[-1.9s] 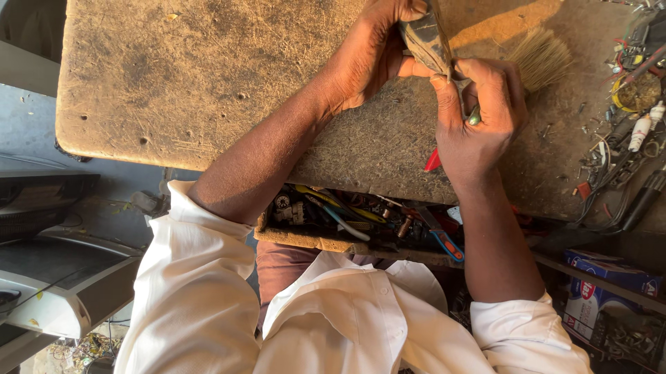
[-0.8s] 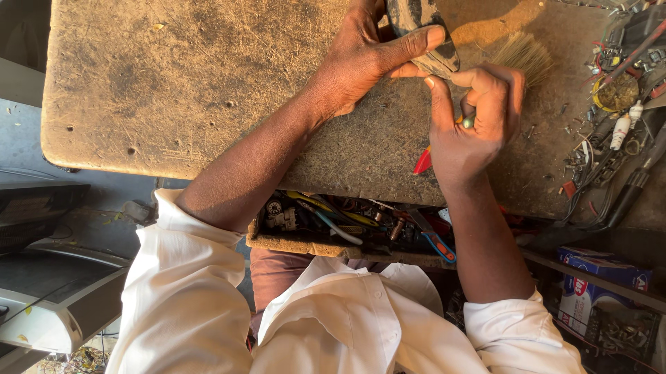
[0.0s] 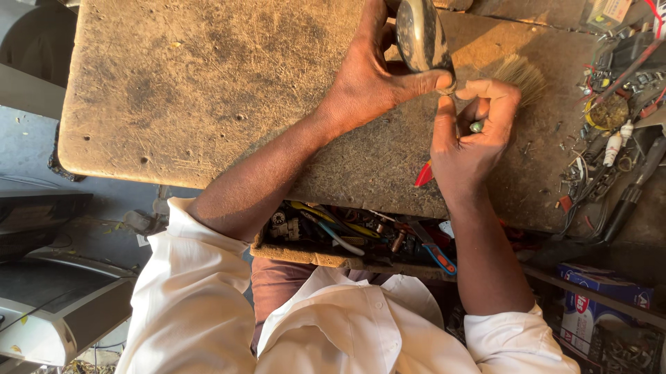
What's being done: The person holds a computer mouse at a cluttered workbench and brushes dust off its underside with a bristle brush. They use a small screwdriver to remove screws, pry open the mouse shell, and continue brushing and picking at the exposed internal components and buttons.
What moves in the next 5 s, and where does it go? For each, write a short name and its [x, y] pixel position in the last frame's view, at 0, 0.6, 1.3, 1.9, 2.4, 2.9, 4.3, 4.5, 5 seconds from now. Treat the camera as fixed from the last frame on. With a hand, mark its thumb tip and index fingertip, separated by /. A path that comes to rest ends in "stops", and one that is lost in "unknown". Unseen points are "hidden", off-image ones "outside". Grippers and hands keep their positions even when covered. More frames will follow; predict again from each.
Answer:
mouse base with orange circuit board: [437, 44] [450, 67] [449, 65] [414, 53] [392, 39] [399, 45] [402, 55] [401, 52] [398, 48]
gray mouse top shell: [415, 34] [430, 67] [432, 65] [394, 62] [380, 55] [386, 58] [391, 66] [390, 63] [387, 59]
small green-handled screwdriver: [476, 126] [473, 126] [460, 118] [481, 103] [450, 86] [435, 111] [414, 96] [413, 93] [406, 81]
left hand: [440, 82]/outside [439, 111]/[454, 34] [417, 92]/[432, 25] [407, 32]/[423, 9] [379, 10]/[399, 10] [381, 18]/[396, 19] [424, 73]/[408, 47] [385, 27]/[397, 31] [385, 27]/[397, 29]
right hand: [444, 101]/[471, 88] [436, 97]/[468, 68] [424, 97]/[460, 61] [462, 83]/[460, 87] [447, 93]/[456, 89] [422, 98]/[425, 91] [416, 93]/[419, 95] [414, 90]/[416, 94] [413, 86]/[411, 93]

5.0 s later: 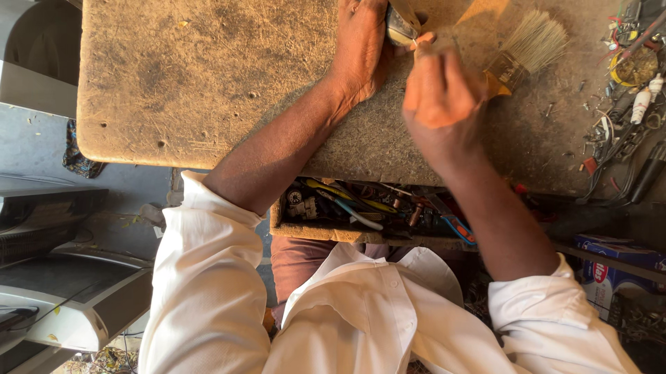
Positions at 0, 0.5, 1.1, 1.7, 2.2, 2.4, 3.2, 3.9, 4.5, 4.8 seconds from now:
mouse base with orange circuit board: [406, 15] [413, 19] outside outside [453, 2] outside [443, 15] [467, 30] [491, 31] [489, 35]
gray mouse top shell: [395, 27] [402, 31] outside outside [424, 2] outside [420, 22] [413, 29] [406, 37] [404, 42]
small green-handled screwdriver: [417, 47] [435, 74] [469, 69] [467, 73] [455, 49] [460, 48] [481, 41] hidden hidden hidden
left hand: outside outside/[412, 1] [448, 31]/outside [435, 20]/outside [434, 42]/outside [438, 49]/outside [434, 78]/outside [412, 75]/outside [411, 50]/outside [403, 39]/outside
right hand: [424, 53]/[423, 59] [417, 57]/[424, 59] [461, 44]/[460, 46] [459, 51]/[462, 49] [468, 49]/[464, 57] [473, 41]/[468, 48] [421, 61]/[446, 6] [461, 78]/[453, 52] [525, 31]/[484, 24] [528, 33]/[484, 23]

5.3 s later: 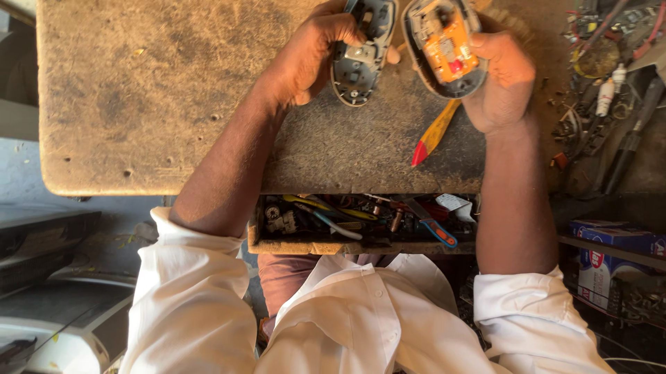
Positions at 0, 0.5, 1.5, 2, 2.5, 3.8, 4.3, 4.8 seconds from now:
mouse base with orange circuit board: [444, 46] [454, 47] [434, 55] [418, 74] [412, 84] [429, 41] stops
gray mouse top shell: [362, 50] [364, 50] [319, 37] hidden hidden [298, 37] stops
small green-handled screwdriver: hidden hidden [401, 13] [374, 42] [366, 73] [498, 26] [501, 31] [500, 37]
mouse scroll wheel: [440, 16] [447, 16] [426, 30] [405, 56] [396, 76] [412, 69] [413, 73] [408, 76]
left hand: [356, 41]/[365, 29] [353, 24]/[379, 32] outside [357, 10]/[367, 16] [381, 51]/[391, 46] [413, 93]/[410, 20] [414, 98]/[416, 19] [405, 96]/[413, 21]
right hand: [484, 36]/[444, 19] [493, 40]/[457, 20] [469, 42]/[431, 24] [449, 62]/[415, 61] [435, 68]/[421, 55] [479, 26]/[481, 9] [477, 31]/[481, 13] [472, 35]/[483, 14]

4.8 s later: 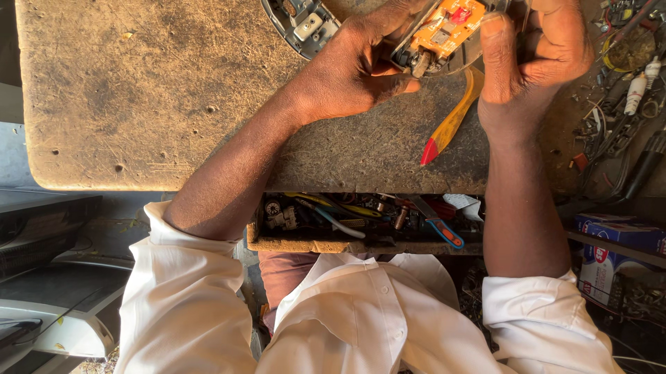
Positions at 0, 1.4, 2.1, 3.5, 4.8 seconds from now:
small green-handled screwdriver: [526, 23] [521, 38] [518, 48] [515, 20] [500, 25]
left hand: [416, 86]/[429, 3] [416, 92]/[425, 19] [412, 94]/[439, 25] [426, 98]/[438, 2] [431, 104]/[439, 1]
right hand: [494, 20]/outside [484, 40]/outside [472, 62]/[498, 19] [490, 12]/outside [477, 31]/outside

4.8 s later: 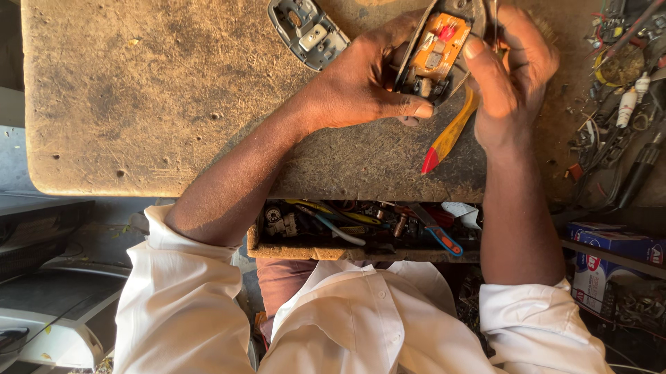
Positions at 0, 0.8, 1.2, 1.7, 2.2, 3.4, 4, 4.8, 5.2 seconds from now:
small green-handled screwdriver: [497, 39] [501, 47] [501, 49] [506, 43] [507, 45] [506, 50] [511, 48] [511, 43] [511, 32]
left hand: [431, 115]/[439, 15] [425, 112]/[443, 19] [425, 117]/[444, 16] [430, 115]/[446, 14] [427, 103]/[435, 15] [428, 100]/[440, 24] [408, 65]/[411, 16] [409, 83]/[432, 12] [417, 76]/[435, 6]
right hand: [476, 45]/[471, 14] [477, 59]/[483, 20] [472, 58]/[473, 27] [480, 46]/[488, 3] [475, 35]/outside [472, 40]/outside [485, 32]/[484, 17] [488, 33]/[486, 12] [489, 27]/[485, 2]

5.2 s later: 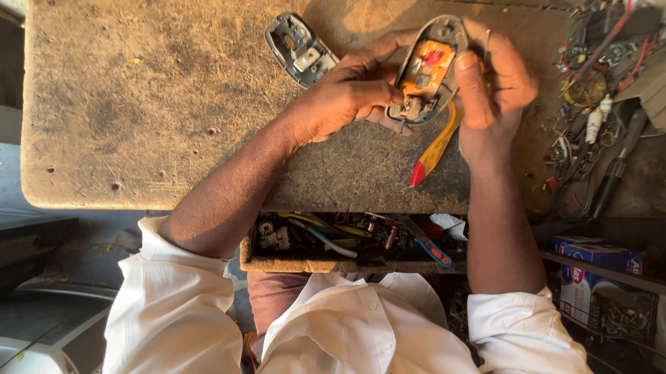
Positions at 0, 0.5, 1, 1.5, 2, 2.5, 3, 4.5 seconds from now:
mouse base with orange circuit board: [428, 70] [416, 65] [407, 54] [408, 59] [402, 62] [409, 64] [408, 58] [411, 52]
small green-handled screwdriver: [486, 60] [485, 74] [478, 82] [471, 90] [464, 98] [478, 84] [488, 64] [461, 99]
mouse scroll wheel: [413, 107] [400, 99] [398, 87] [398, 88] [430, 81] [449, 65] [461, 61] [413, 76]
left hand: [403, 98]/[418, 35] [385, 53]/[412, 36] [370, 33]/[409, 28] [381, 48]/[410, 45] [382, 47]/[411, 56] [377, 43]/[403, 40] [381, 41]/[399, 12] [387, 43]/[410, 39]
right hand: [466, 55]/[463, 34] [437, 67]/[466, 26] [421, 94]/[438, 63] [382, 108]/[405, 73] [410, 87]/[426, 66] [448, 83]/[451, 59] [476, 72]/[463, 54] [410, 89]/[423, 65]

